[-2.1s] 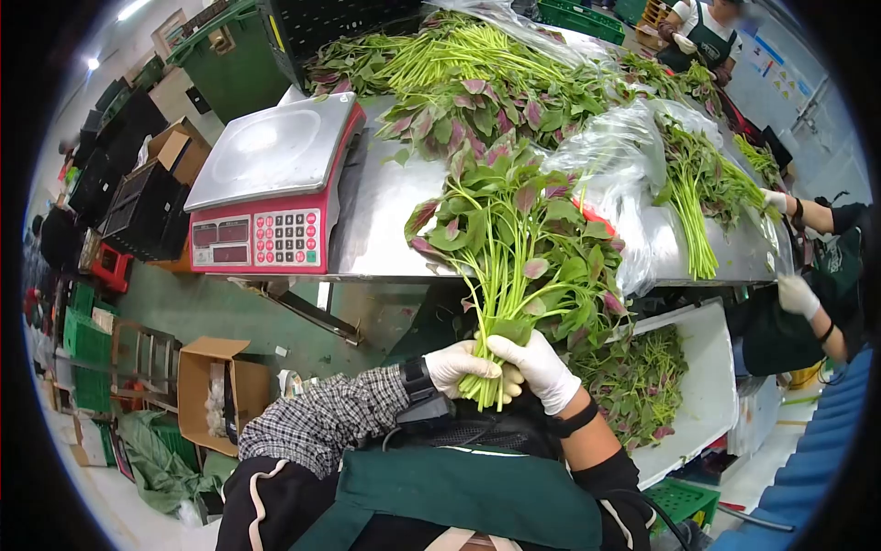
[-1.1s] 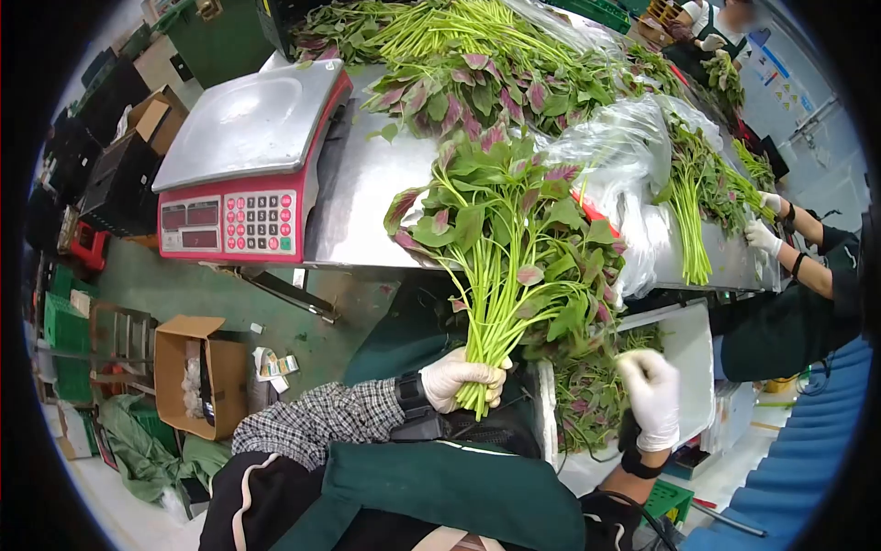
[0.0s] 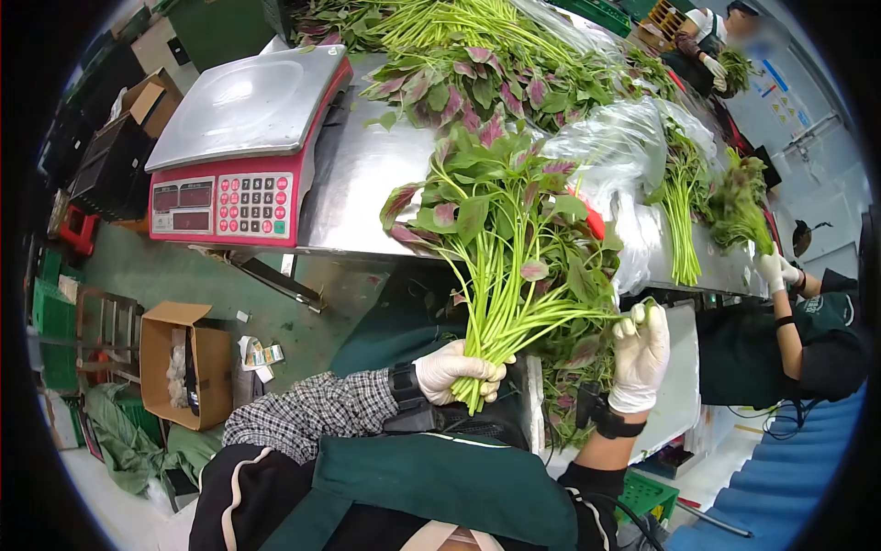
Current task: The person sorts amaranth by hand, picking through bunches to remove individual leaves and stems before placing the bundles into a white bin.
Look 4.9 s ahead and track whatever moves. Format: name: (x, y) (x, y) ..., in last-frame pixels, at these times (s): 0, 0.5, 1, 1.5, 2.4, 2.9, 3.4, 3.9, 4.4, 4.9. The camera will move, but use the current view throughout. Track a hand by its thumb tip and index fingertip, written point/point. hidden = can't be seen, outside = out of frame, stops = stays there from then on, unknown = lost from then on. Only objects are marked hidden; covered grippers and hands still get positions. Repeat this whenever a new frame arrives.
bunch of green and purple amaranth: (504, 248) (501, 245) (499, 241) (513, 238) (535, 256) (516, 245) (509, 240) (496, 237) stops
right hand: (659, 311)/(651, 310) (596, 331)/(602, 312) (628, 320)/(638, 307) (519, 314)/(525, 297) (502, 343)/(521, 340) (501, 334)/(505, 338) (505, 328)/(508, 334) (506, 322)/(502, 305) (555, 314)/(555, 295) (583, 263)/(586, 264)

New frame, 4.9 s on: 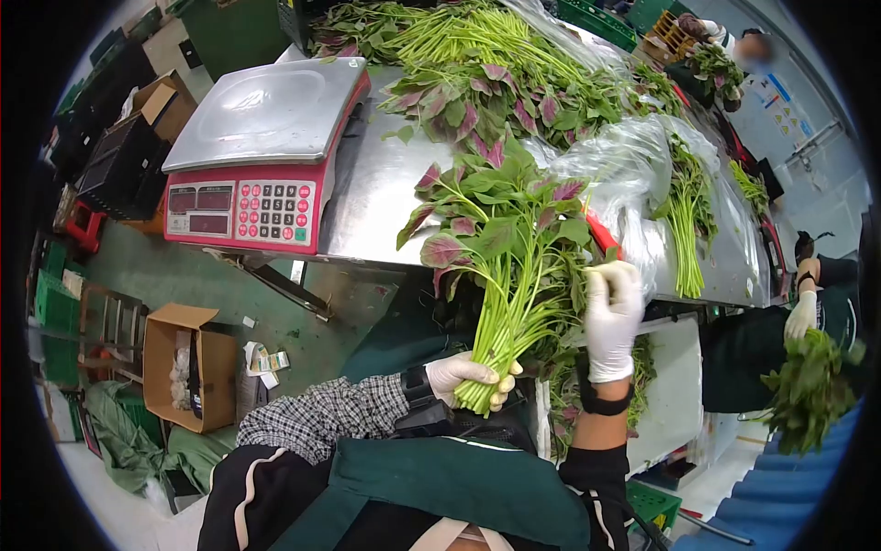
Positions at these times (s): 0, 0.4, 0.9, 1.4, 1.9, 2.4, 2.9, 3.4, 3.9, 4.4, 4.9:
bunch of green and purple amaranth: (509, 253) (513, 252) (512, 254) (487, 117) (492, 223) (483, 223) (470, 221) stops
left hand: (494, 378)/(519, 370) (493, 379)/(518, 371) (492, 376)/(516, 370) (482, 316)/(516, 274) (484, 308)/(508, 310) (481, 323)/(502, 314) (461, 302)/(499, 302) (476, 334)/(502, 315) (474, 331)/(501, 309) (479, 333)/(503, 311) (477, 321)/(504, 310)
right hand: (593, 275)/(596, 276) (530, 331)/(537, 310) (599, 321)/(604, 324) (540, 372)/(542, 364) (517, 330)/(518, 323) (509, 314)/(514, 314) (483, 307)/(491, 306) (503, 296)/(498, 277) (495, 311)/(497, 304) (534, 318)/(537, 305) (543, 344)/(548, 342)

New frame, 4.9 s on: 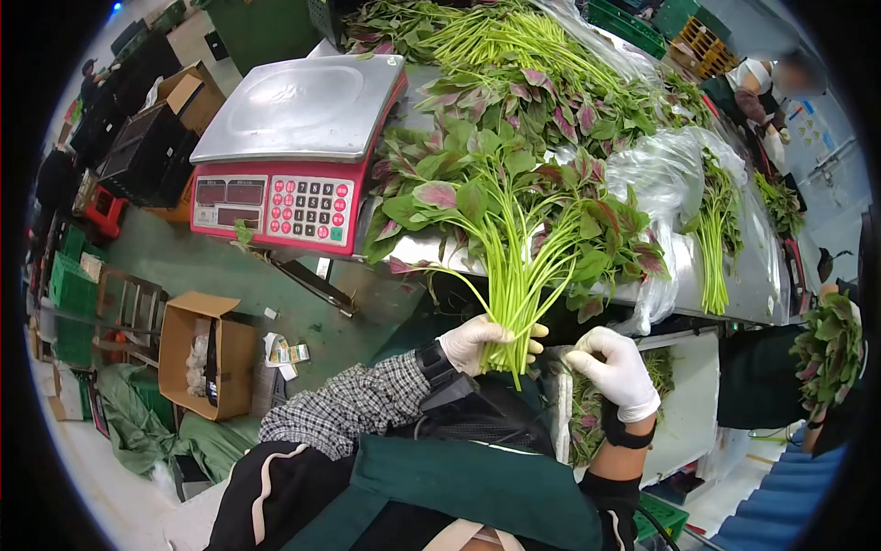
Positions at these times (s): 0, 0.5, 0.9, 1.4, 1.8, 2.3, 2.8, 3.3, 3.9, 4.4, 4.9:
left hand: (514, 331)/(539, 320) (519, 332)/(537, 319) (515, 324)/(540, 325) (515, 325)/(528, 317) (498, 322)/(513, 296) (507, 295)/(516, 286) (501, 296)/(512, 288) (491, 303)/(499, 293) (491, 304)/(500, 295) (490, 310)/(498, 299) (486, 307)/(498, 307)
right hand: (576, 357)/(580, 354) (542, 292)/(546, 290) (577, 337)/(577, 347) (527, 304)/(519, 300) (538, 307)/(525, 297) (528, 307)/(525, 287) (548, 310)/(541, 293) (540, 309)/(533, 291) (512, 322)/(506, 295) (533, 324)/(531, 305) (534, 321)/(526, 299)

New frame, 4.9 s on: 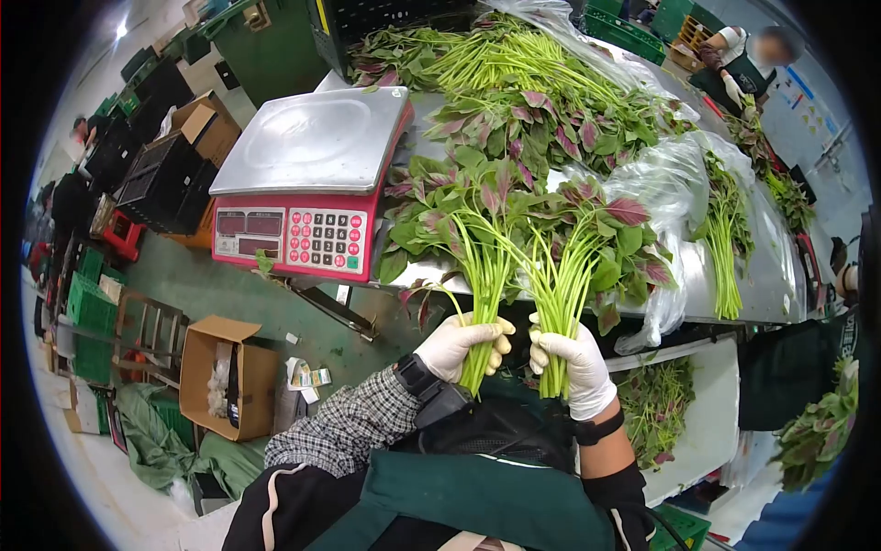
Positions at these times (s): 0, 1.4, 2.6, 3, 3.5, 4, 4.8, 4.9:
bunch of green and purple amaranth: (523, 245) (520, 249) (511, 263) (525, 270) (535, 270) (531, 259) (519, 253) (520, 250)
left hand: (497, 327)/(509, 327) (509, 322)/(517, 318) (548, 340)/(555, 324) (565, 321)/(574, 314) (571, 320)/(581, 304) (570, 308)/(582, 293) (598, 328)/(595, 305) (601, 334)/(600, 310)
right hand: (542, 339)/(535, 318) (529, 348)/(528, 329) (531, 377)/(549, 347) (571, 397)/(586, 354) (631, 414)/(627, 345) (644, 379)/(620, 337) (617, 368)/(651, 318) (574, 374)/(607, 312)

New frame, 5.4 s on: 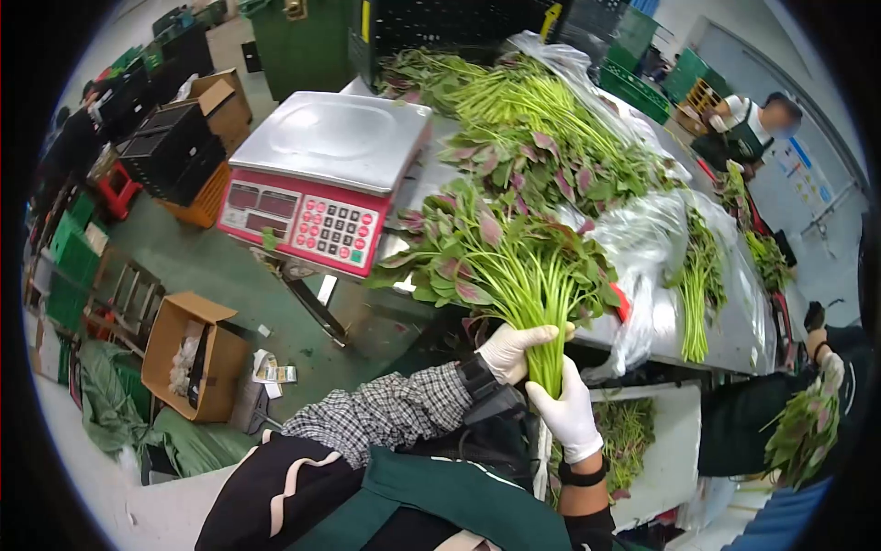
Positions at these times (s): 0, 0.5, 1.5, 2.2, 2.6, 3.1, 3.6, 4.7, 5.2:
bunch of green and purple amaranth: (512, 269) (519, 278) (542, 292) (537, 283) (752, 423) (691, 414) (710, 417) (685, 423) (676, 422)
left hand: (552, 331)/(562, 316) (540, 338)/(557, 326) (552, 335)/(558, 329) (618, 378)/(622, 352) (588, 440)/(592, 424) (571, 439)/(569, 433) (573, 440)/(572, 432) (653, 449)/(668, 443) (672, 441)/(671, 439)
right hand: (534, 385)/(549, 354) (552, 371)/(547, 370) (650, 390)/(673, 359) (570, 382)/(600, 352) (708, 483)/(715, 474) (663, 497)/(674, 483) (671, 492)/(671, 480) (638, 492)/(639, 473) (617, 498)/(619, 477)

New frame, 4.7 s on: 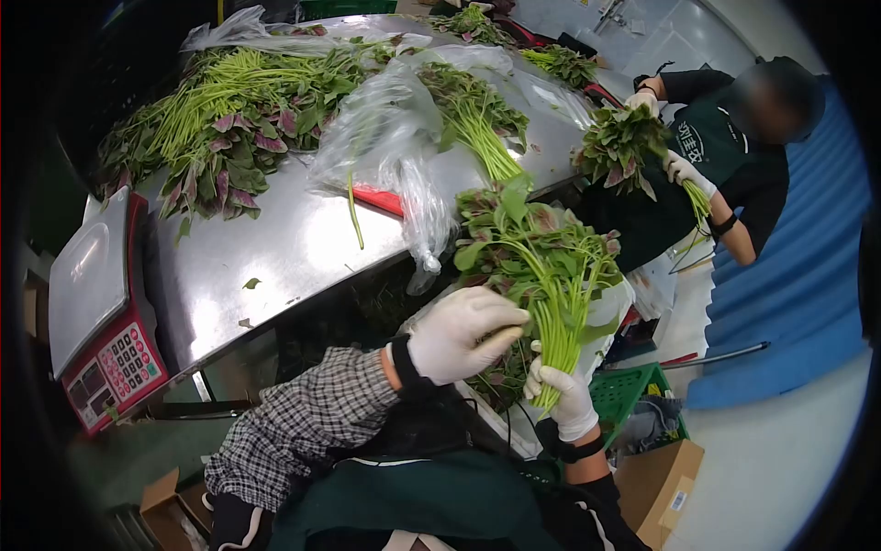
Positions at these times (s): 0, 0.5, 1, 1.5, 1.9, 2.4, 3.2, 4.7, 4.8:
bunch of green and purple amaranth: (544, 269) (528, 278) (565, 286) (551, 285) (542, 287) (559, 291) (557, 286) (574, 270) (581, 257)
left hand: (512, 334)/(524, 316) (535, 304)/(535, 301) (503, 276)/(506, 267) (526, 315)/(529, 299) (532, 306)/(537, 298) (505, 281)/(504, 269) (518, 322)/(512, 312) (469, 272)/(460, 264) (457, 287)/(437, 264)
right hand: (546, 370)/(536, 347) (529, 390)/(518, 364) (584, 368)/(568, 346) (564, 379)/(547, 354) (537, 390)/(525, 364) (579, 378)/(567, 354) (597, 379)/(583, 355) (594, 409)/(590, 392) (600, 399)/(593, 380)

